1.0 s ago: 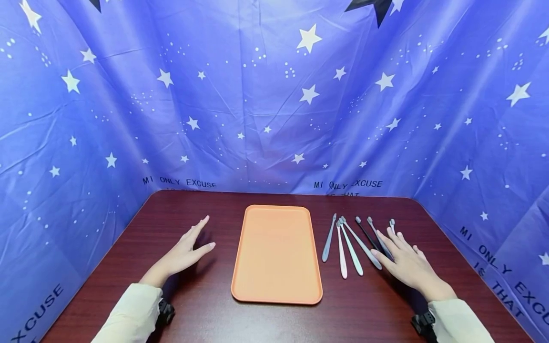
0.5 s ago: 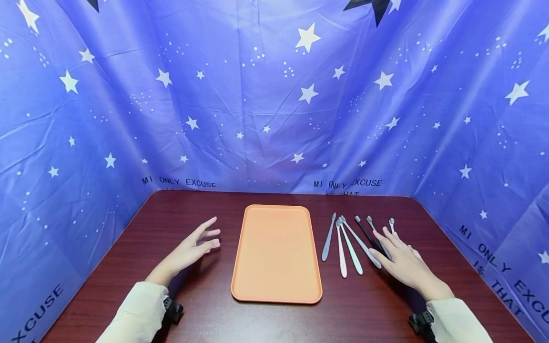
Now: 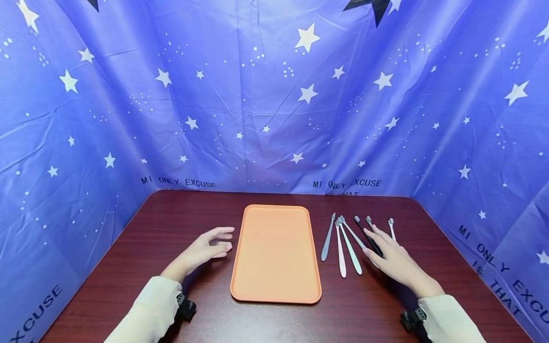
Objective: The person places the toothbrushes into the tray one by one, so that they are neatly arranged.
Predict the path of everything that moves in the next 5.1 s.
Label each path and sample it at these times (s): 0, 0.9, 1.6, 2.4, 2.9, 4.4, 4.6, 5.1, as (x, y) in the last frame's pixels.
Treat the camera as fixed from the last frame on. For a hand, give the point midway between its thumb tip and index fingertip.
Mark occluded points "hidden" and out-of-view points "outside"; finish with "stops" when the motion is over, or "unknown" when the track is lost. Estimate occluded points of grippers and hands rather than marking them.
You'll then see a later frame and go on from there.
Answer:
blue-gray toothbrush: (329, 237) (329, 237) (329, 237) (327, 237) (328, 237) (322, 232) (317, 230) (300, 229)
right hand: (368, 241) (353, 241) (338, 239) (333, 237) (330, 239) (326, 236) (321, 235) (304, 234)

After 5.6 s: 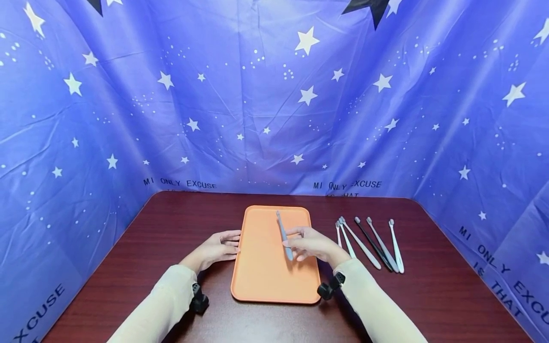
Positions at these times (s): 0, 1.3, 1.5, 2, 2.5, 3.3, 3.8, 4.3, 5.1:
blue-gray toothbrush: (284, 236) (252, 245) (250, 245) stops
right hand: (288, 240) (253, 250) (251, 250) (251, 248) (250, 246) (249, 245) (250, 245) (253, 245) (270, 248)

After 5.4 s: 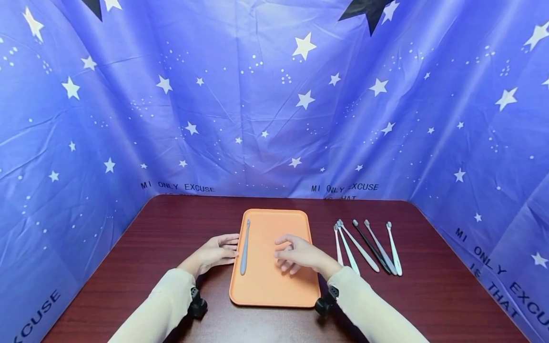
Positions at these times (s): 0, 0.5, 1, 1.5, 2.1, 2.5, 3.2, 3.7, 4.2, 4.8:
right hand: (278, 251) (302, 248) (320, 249) (337, 251) (342, 253) (341, 253) (338, 253) (337, 254) (337, 252) (335, 249)

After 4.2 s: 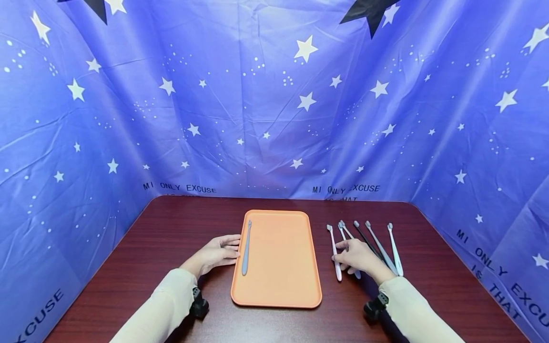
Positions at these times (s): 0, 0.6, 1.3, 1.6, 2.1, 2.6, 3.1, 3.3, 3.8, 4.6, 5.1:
pale pink toothbrush: (335, 252) (333, 248) (325, 244) (320, 242) (304, 243) (291, 242) (280, 241) (277, 243) (272, 246) (259, 247) (257, 247)
right hand: (338, 253) (336, 250) (328, 246) (322, 245) (307, 244) (294, 244) (283, 245) (280, 246) (273, 250) (261, 249) (259, 249)

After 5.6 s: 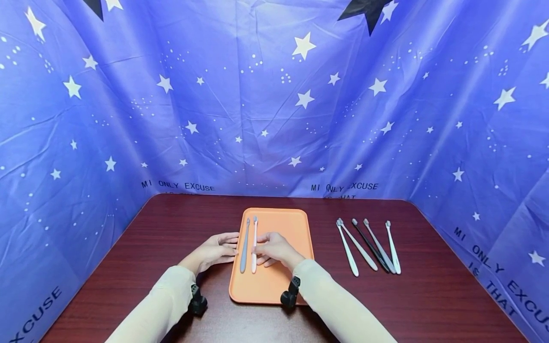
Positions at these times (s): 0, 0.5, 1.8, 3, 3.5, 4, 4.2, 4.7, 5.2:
right hand: (256, 247) (256, 247) (255, 247) (257, 247) (266, 245) (278, 243) (285, 243) (310, 238) (330, 238)

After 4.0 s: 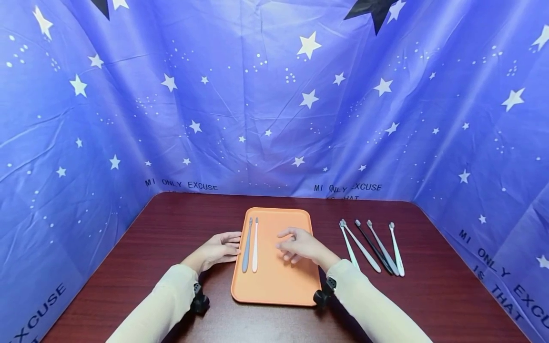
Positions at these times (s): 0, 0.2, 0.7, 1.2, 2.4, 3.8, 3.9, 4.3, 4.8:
right hand: (281, 243) (288, 243) (313, 239) (333, 239) (355, 250) (351, 254) (351, 254) (350, 254) (346, 250)

